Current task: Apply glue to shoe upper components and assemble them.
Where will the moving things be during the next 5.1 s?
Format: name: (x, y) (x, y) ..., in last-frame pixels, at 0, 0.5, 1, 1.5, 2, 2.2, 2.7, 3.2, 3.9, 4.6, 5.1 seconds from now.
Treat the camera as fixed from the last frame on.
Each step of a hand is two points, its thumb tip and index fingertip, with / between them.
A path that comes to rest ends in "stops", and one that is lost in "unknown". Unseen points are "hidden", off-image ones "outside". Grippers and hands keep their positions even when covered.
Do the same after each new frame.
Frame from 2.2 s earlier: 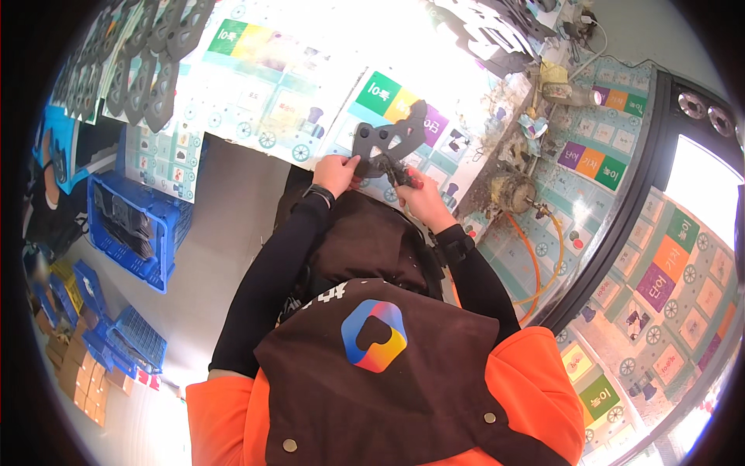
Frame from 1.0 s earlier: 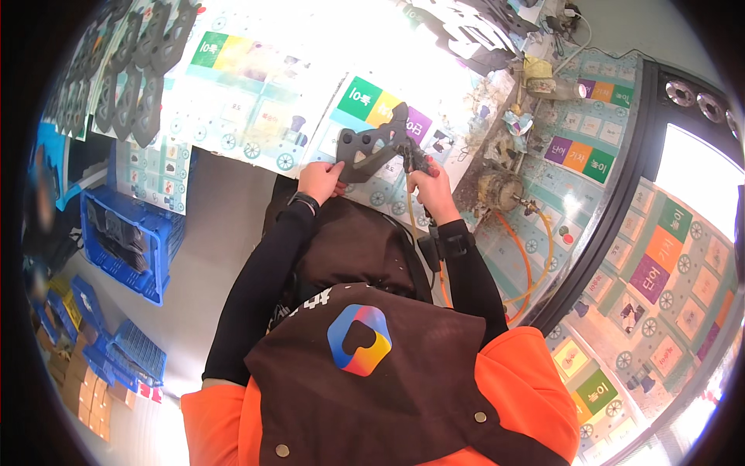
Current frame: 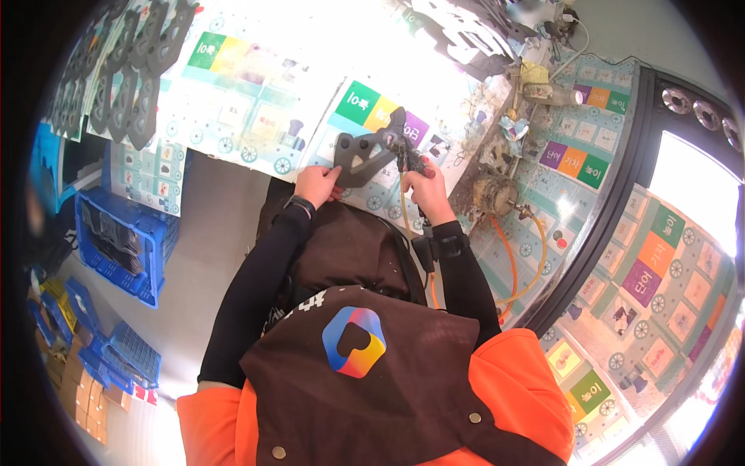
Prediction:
gray perforated shoe upper piece: (371, 151) (372, 151) (374, 150) (375, 149) (375, 147) (374, 147) (372, 148) (372, 148) (360, 124) (193, 53) (95, 202)
glue spray gun with hose: (409, 158) (405, 162) (395, 166) (388, 172) (383, 173) (379, 177) (397, 177) (393, 172) (437, 168) (284, 317) hidden
left hand: (341, 167)/(339, 182) (341, 167)/(339, 182) (340, 168)/(339, 183) (341, 167)/(339, 183) (333, 159)/(337, 181) (332, 159)/(336, 183) (331, 159)/(335, 183) (332, 160)/(336, 184) (330, 156)/(334, 155) (97, 247)/(93, 226) (80, 314)/(77, 307)
right hand: (406, 176)/(406, 164) (407, 182)/(404, 178) (397, 184)/(395, 180) (394, 190)/(390, 186) (384, 193)/(383, 184) (383, 196)/(381, 189) (397, 194)/(393, 185) (393, 189)/(392, 184) (429, 182)/(444, 163) (152, 387)/(98, 362) unknown

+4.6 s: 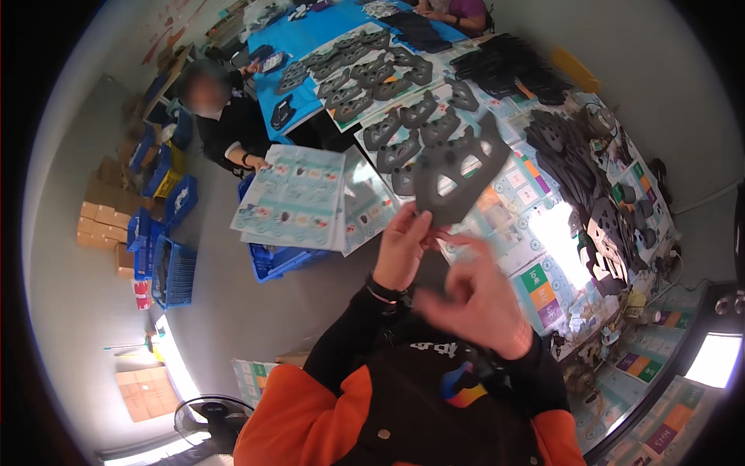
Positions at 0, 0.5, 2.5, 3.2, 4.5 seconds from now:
gray perforated shoe upper piece: (459, 172) (320, 179) (489, 128) stops
glue spray gun with hose: (507, 327) (295, 237) hidden hidden hidden
left hand: (420, 214)/(424, 204) (278, 208)/(279, 202) (308, 227)/(314, 230) (277, 249)/(282, 249) (237, 227)/(257, 204)
right hand: (437, 290)/(447, 245) (251, 293)/(205, 251) (507, 163)/(507, 165) (306, 199)/(307, 197) (226, 230)/(221, 173)

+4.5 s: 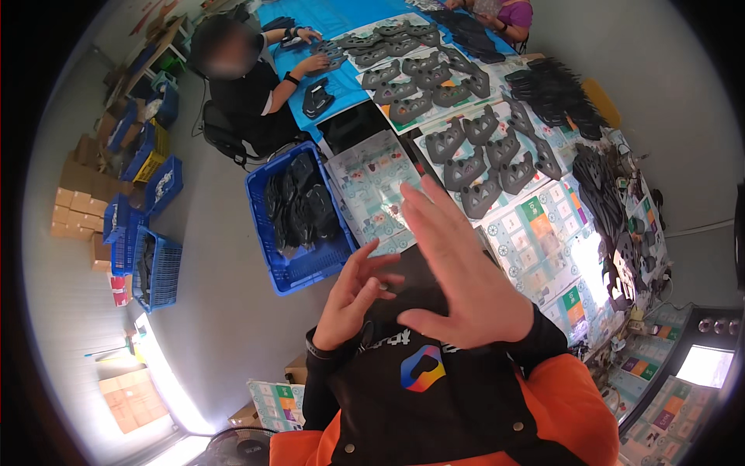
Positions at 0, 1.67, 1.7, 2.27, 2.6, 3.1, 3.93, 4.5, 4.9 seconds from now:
left hand: (371, 282)/(375, 241) (347, 232)/(368, 270) (350, 231)/(371, 262) (385, 232)/(380, 203) (348, 251)/(344, 232) (370, 261)/(373, 251) (439, 208)/(439, 213) (450, 204)/(448, 200) (452, 201)/(452, 197)
right hand: (412, 309)/(404, 220) (465, 330)/(449, 341) (524, 347)/(510, 361) (439, 298)/(430, 318) (306, 309)/(281, 350) (352, 280)/(338, 264) (559, 313)/(556, 308) (564, 295)/(561, 289) (562, 286)/(559, 281)

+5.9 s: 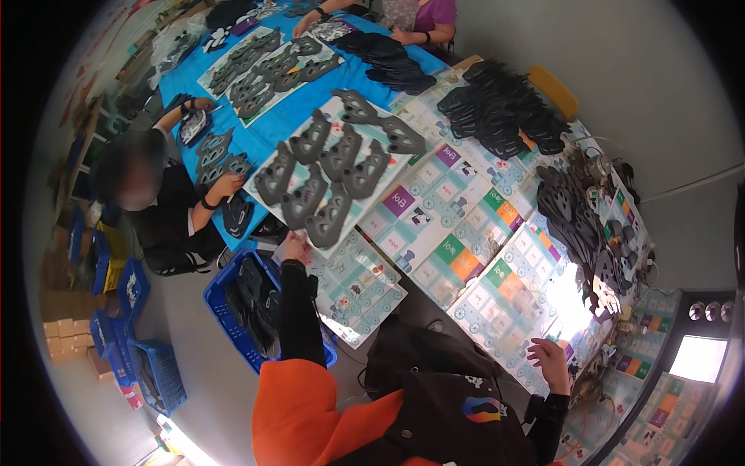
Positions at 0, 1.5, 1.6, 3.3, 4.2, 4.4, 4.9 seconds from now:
gray perforated shoe upper piece: (402, 136) hidden hidden (381, 101) stops
printed board loaded with gray shoe uppers: (329, 167) hidden hidden (318, 119) stops
empty printed teal board: (353, 285) (339, 272) (340, 271) (428, 235) (445, 239) stops
left hand: (304, 232)/(302, 227) (355, 317)/(364, 319) (356, 312)/(364, 315) (388, 268)/(376, 254) (406, 377)/(408, 361) (258, 452)/(239, 414) (238, 461)/(185, 465)
right hand: (536, 349)/(533, 342) (511, 352)/(509, 347) (514, 359)/(512, 354) (559, 404)/(560, 397) outside/(579, 443) outside/(532, 463) (543, 439)/(567, 413)

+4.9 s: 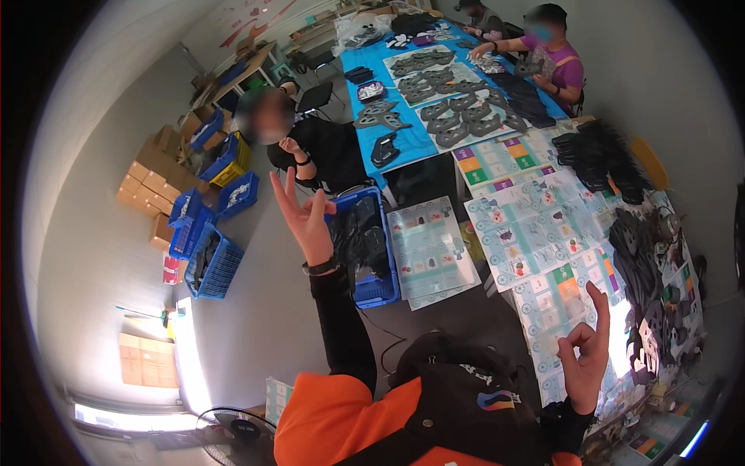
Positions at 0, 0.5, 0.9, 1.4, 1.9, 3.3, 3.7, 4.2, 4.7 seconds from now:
left hand: (320, 193)/(273, 174) (278, 191)/(250, 164) (268, 188)/(242, 172) (221, 195)/(266, 160) (274, 198)/(310, 185) (266, 205)/(305, 189) (233, 209)/(279, 185) (267, 266)/(360, 252) (447, 277)/(441, 281)
right hand: (565, 344)/(593, 293) (502, 347)/(529, 302) (485, 351)/(508, 305) (482, 353)/(502, 309) (425, 435)/(394, 428) outside/(500, 382) outside/(498, 358) (597, 442)/(554, 373) (635, 406)/(611, 397)

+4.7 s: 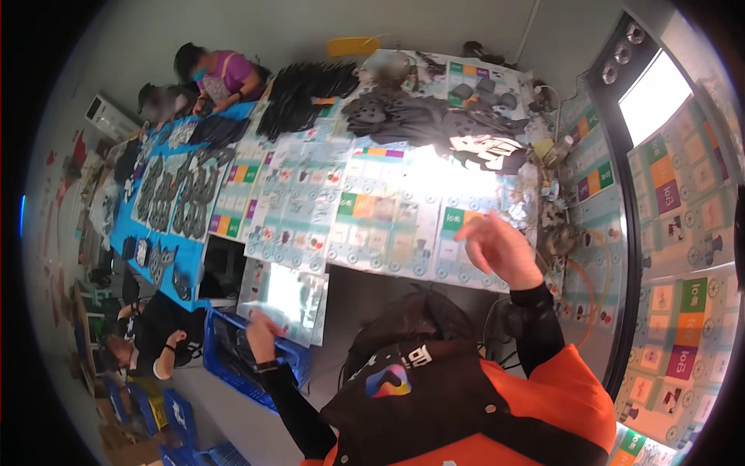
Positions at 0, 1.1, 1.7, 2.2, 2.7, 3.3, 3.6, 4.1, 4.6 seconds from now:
gray perforated shoe upper piece: hidden hidden (444, 99) (279, 224) (246, 451) (258, 439) (254, 402) (277, 289) (307, 305)
left hand: (271, 320)/(276, 324) (363, 391)/(370, 392) (408, 446)/(411, 454) (435, 423)/(436, 428) (439, 432)/(434, 433) (354, 460)/(342, 455) (272, 465)/(246, 451) (271, 367)/(246, 342) (304, 341)/(308, 340)
right hand: (491, 213)/(458, 239) (478, 147)/(477, 137) (462, 117)/(459, 107) (262, 198)/(252, 188) (226, 441)/(192, 448) (263, 438)/(265, 451) (242, 381)/(231, 399) (281, 259)/(263, 234) (324, 286)/(309, 235)

